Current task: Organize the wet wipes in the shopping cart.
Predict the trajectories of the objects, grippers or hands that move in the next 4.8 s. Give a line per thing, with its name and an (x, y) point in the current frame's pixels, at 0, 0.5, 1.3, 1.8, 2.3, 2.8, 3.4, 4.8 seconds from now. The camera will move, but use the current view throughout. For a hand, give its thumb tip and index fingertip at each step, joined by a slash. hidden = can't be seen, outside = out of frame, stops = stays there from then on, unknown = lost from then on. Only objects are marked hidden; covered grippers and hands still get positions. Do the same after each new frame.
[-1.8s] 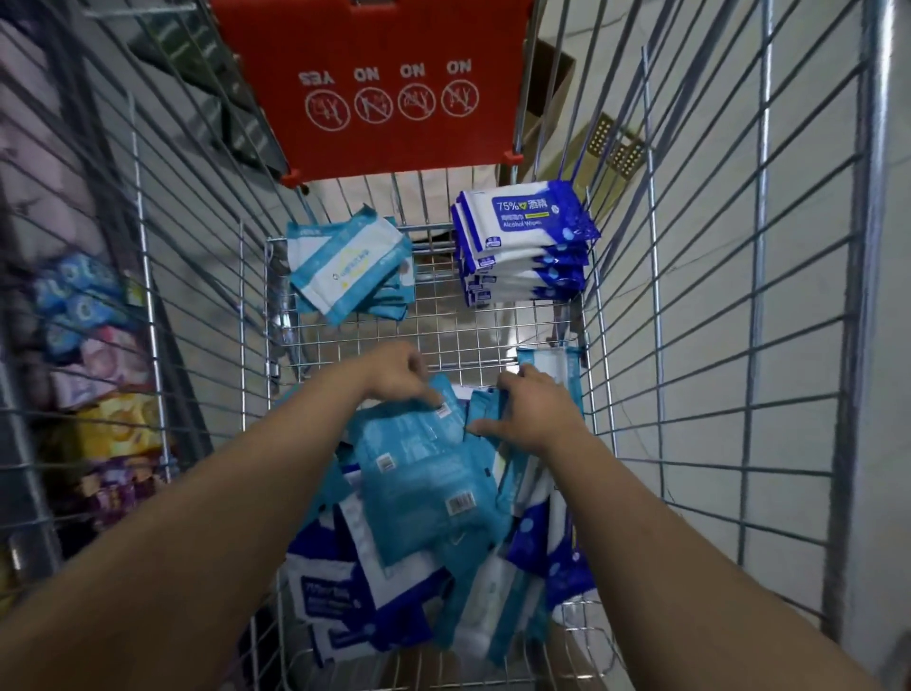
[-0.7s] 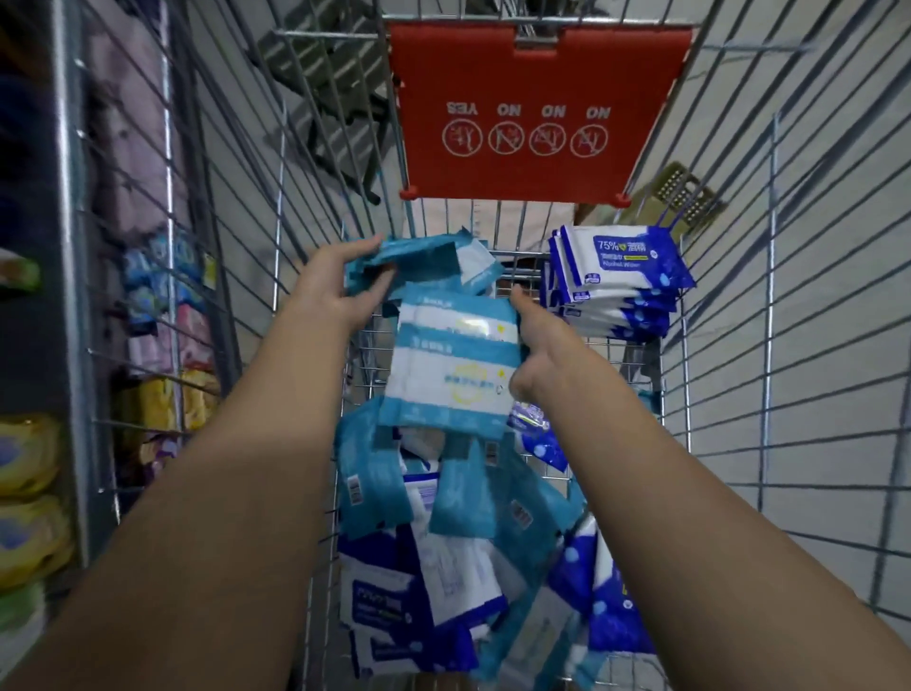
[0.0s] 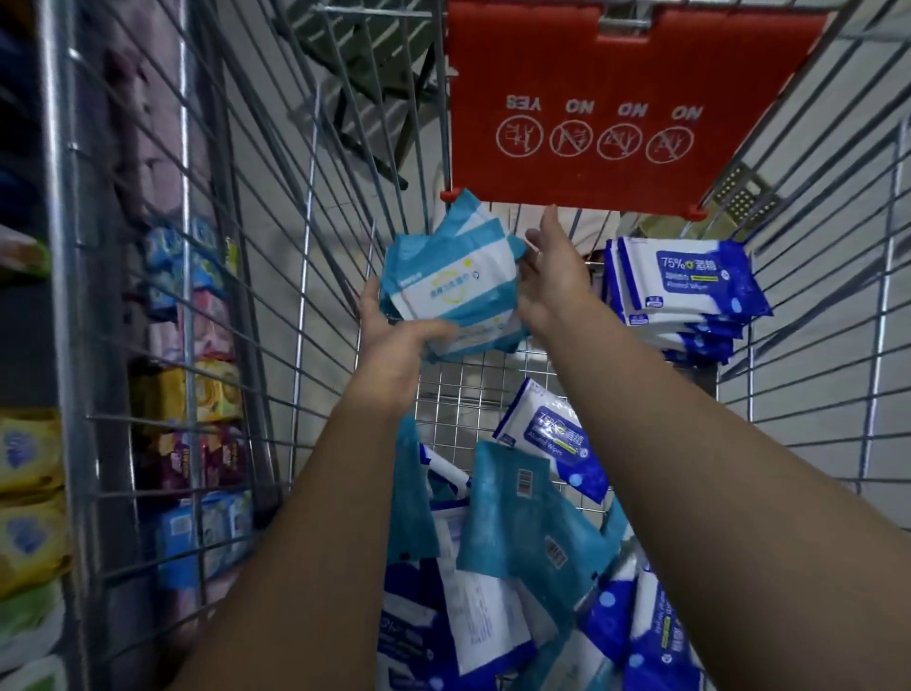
teal wet wipe packs: (455, 282) (469, 313) (475, 363) stops
blue and white alcohol wipe pack: (555, 435) (555, 435) (552, 433) (702, 264) (683, 260) stops
teal wet wipe pack: (508, 506) (508, 506) (508, 506) (508, 506) (514, 497) (478, 328) hidden (489, 369)
teal wet wipe pack: (565, 549) (565, 549) (565, 549) (565, 549) (565, 549) (559, 465) (465, 395) (486, 408)
teal wet wipe pack: (410, 499) (410, 499) (410, 499) (410, 499) (410, 499) (410, 499) (410, 499) (420, 423)
left hand: (453, 330)/(396, 274) (440, 351)/(386, 270) (540, 442)/(525, 380) (703, 287)/(695, 281) (540, 478)/(500, 457) (482, 334)/(479, 301) (405, 404)/(407, 397) (386, 349)/(381, 345)
right hand: (537, 206)/(504, 232) (501, 340)/(526, 283) (564, 434)/(566, 407) (708, 378)/(699, 366) (526, 502)/(550, 480) (565, 464)/(554, 429) (490, 383)/(468, 361) (438, 551)/(460, 530)

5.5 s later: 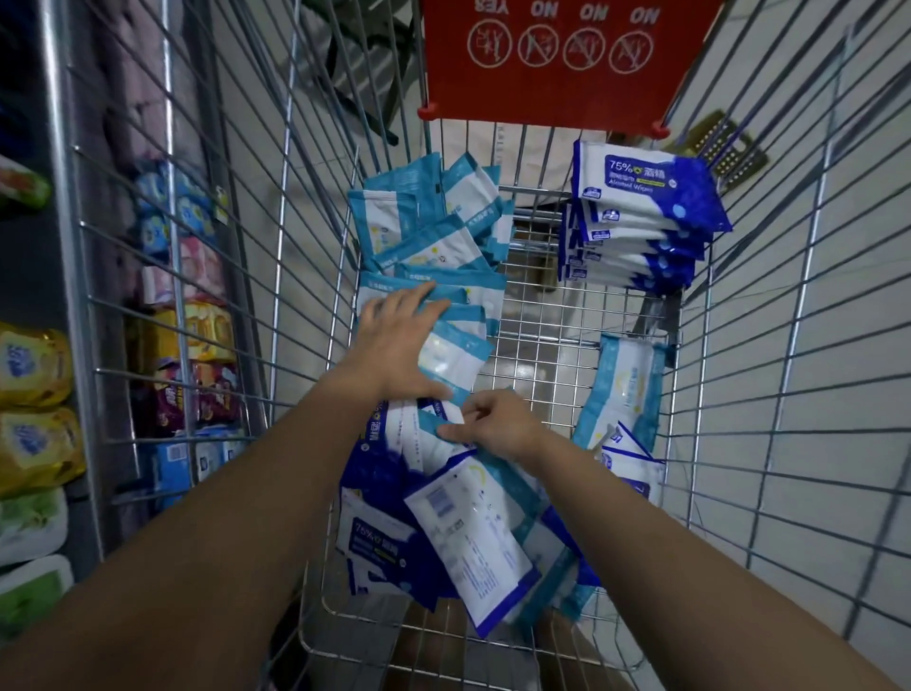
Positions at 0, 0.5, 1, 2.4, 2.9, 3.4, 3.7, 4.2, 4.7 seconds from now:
blue and white alcohol wipe pack: (444, 416) (462, 381) (605, 160) (639, 168) stops
blue and white alcohol wipe packs: (384, 442) (384, 442) (384, 442) (383, 420) (607, 118) (712, 152) (710, 147) (698, 201) (698, 201)
blue and white alcohol wipe pack: (473, 541) (473, 541) (473, 541) (473, 541) (473, 541) (473, 541) (473, 541) (473, 541) (463, 499)
left hand: (453, 388)/(447, 293) (443, 377)/(429, 363) (577, 188)/(579, 179) (380, 428)/(392, 392) (607, 86)/(585, 100) (631, 178)/(630, 141) (643, 182)/(597, 166) (472, 478)/(458, 425) (451, 478)/(448, 452)
right hand: (435, 434)/(471, 426) (471, 394)/(473, 384) (683, 178)/(718, 161) (371, 437)/(405, 402) (636, 112)/(707, 77) (678, 221)/(693, 137) (673, 241)/(717, 130) (513, 502)/(519, 461) (511, 414)/(512, 443)

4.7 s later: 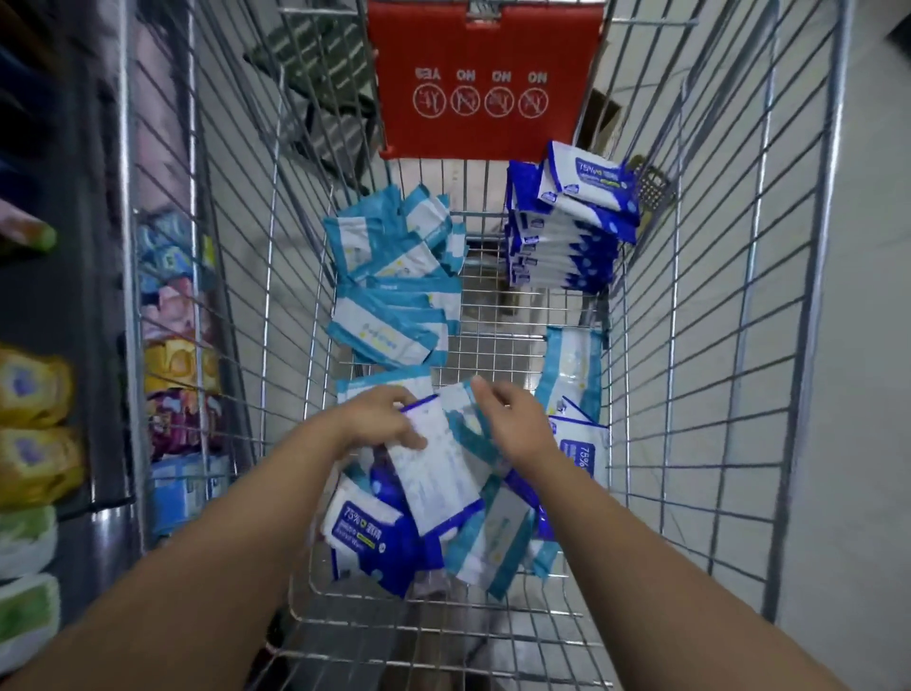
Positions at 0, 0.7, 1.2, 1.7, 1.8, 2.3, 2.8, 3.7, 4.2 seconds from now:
blue and white alcohol wipe pack: (434, 467) (580, 126) (591, 169) stops
blue and white alcohol wipe packs: (374, 534) (374, 534) (374, 534) (381, 541) (384, 535) (393, 493) (454, 449) (427, 366) (488, 196)
blue and white alcohol wipe pack: (396, 452) (396, 452) (396, 452) (396, 452) (396, 452) (396, 452) (468, 509) (487, 451) (536, 255)
left hand: (422, 447)/(419, 424) (570, 111)/(538, 137) (483, 258)/(481, 258) (358, 520)/(374, 477) (355, 528)/(375, 470) (379, 466)/(376, 423) (446, 408)/(423, 379) (415, 380)/(406, 366) (486, 203)/(485, 200)
right hand: (468, 383)/(471, 410) (620, 170)/(619, 173) (577, 268)/(591, 250) (395, 488)/(424, 445) (398, 483)/(424, 451) (423, 497)/(437, 494) (451, 443)/(468, 429) (502, 424)/(511, 418) (575, 204)/(571, 196)

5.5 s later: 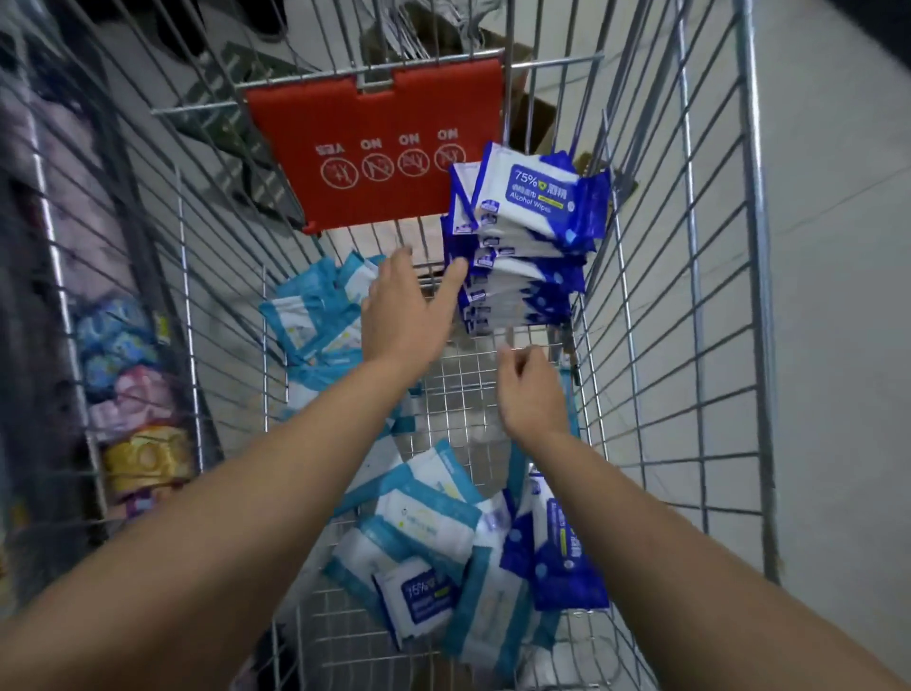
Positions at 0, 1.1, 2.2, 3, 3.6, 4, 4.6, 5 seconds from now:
blue and white alcohol wipe pack: (419, 597) (419, 597) (419, 597) (419, 597) (419, 597) (419, 597) (427, 615) (436, 583)
blue and white alcohol wipe pack: (494, 520) (494, 520) (494, 520) (494, 520) (494, 520) (494, 520) (448, 545) (486, 421)
teal wet wipe packs: (430, 513) (411, 421) (353, 448) (336, 436) stops
teal wet wipe pack: (373, 473) (368, 512) (345, 487) (358, 517) stops
teal wet wipe pack: (364, 560) (364, 560) (364, 560) (382, 581) (393, 409) (362, 445) (359, 479) (359, 479)
left hand: (462, 258)/(411, 243) (350, 521)/(360, 451) (326, 455)/(320, 417) (369, 580)/(376, 542) (365, 433)/(372, 395) (325, 475)/(336, 460) (419, 607)/(408, 583) (428, 591)/(423, 566)
right hand: (507, 337)/(508, 357) (425, 415)/(433, 381) (377, 440)/(366, 432) (438, 550)/(428, 519) (449, 427)/(448, 417) (403, 515)/(403, 473) (477, 532)/(472, 504) (502, 443)/(493, 417)

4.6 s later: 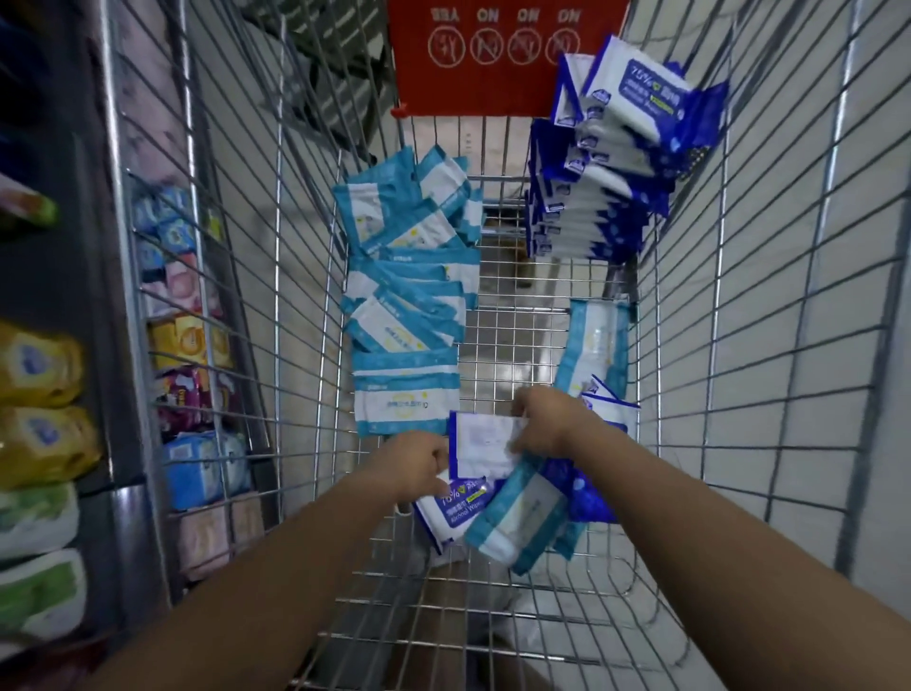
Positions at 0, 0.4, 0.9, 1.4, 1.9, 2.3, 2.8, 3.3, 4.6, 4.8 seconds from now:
blue and white alcohol wipe pack: (455, 506) (470, 476) (539, 114) (652, 52) (654, 26) (654, 26) hidden hidden hidden hidden
blue and white alcohol wipe pack: (487, 445) (554, 322) (625, 207) (644, 160) (639, 25) (636, 83) (677, 61) (673, 72) stops
teal wet wipe packs: (596, 345) (596, 345) (596, 345) (596, 345) (596, 345) (596, 345) (596, 345) (596, 345) (572, 331) (541, 327)
left hand: (450, 497)/(442, 474) (462, 483)/(462, 456) (506, 134)/(532, 94) (637, 8)/outside (607, 68)/(600, 37) (613, 152)/(593, 40) (643, 73)/(651, 17) (592, 244)/(625, 203) (544, 356)/(543, 347) (526, 331)/(524, 329)
right hand: (517, 438)/(514, 414) (562, 349)/(560, 321) (613, 238)/(642, 218) (647, 172)/(644, 160) (714, 14)/(642, 56) (667, 87)/(652, 71) (678, 108)/(716, 59) (596, 343)/(617, 320) (557, 369)/(578, 357) (551, 365)/(580, 354)

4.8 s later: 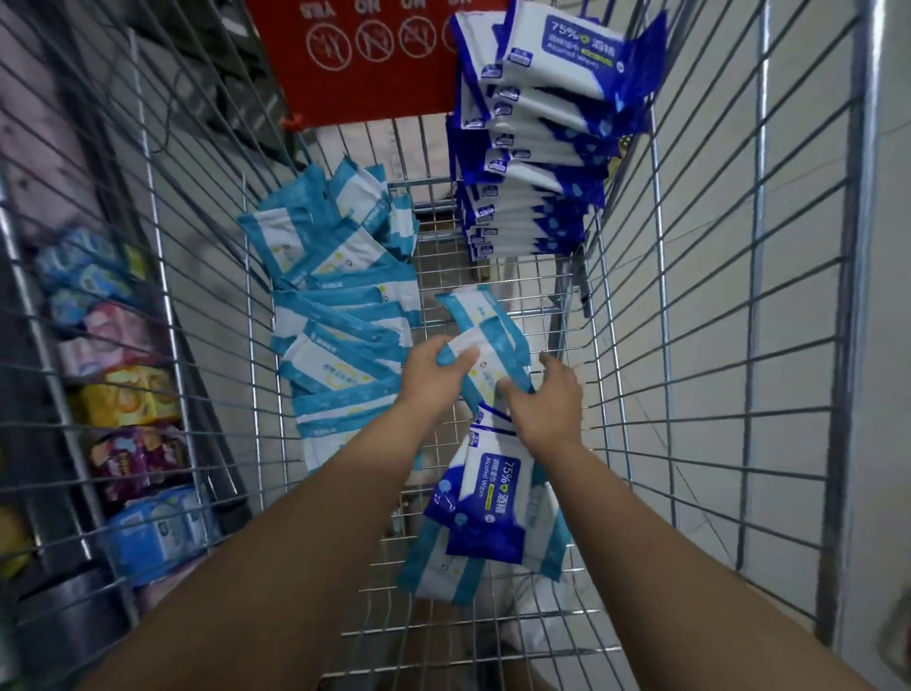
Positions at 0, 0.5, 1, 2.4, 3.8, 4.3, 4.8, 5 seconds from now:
teal wet wipe packs: (485, 346) (379, 365) (343, 421) (399, 452) stops
blue and white alcohol wipe packs: (488, 489) (488, 489) (488, 489) (491, 383) (603, 8) outside outside outside
left hand: (474, 347)/(471, 344) (358, 372)/(367, 364) (293, 423)/(297, 418) (487, 363)/(475, 339) (522, 283)/(492, 216) (564, 106)/outside (527, 232)/(516, 124) (504, 402)/(500, 326)
right hand: (505, 378)/(536, 359) (410, 346)/(403, 344) (390, 416)/(410, 389) (516, 340)/(513, 359) (503, 363)/(529, 352) (585, 128)/(678, 33) (558, 236)/(596, 148) (528, 428)/(548, 367)

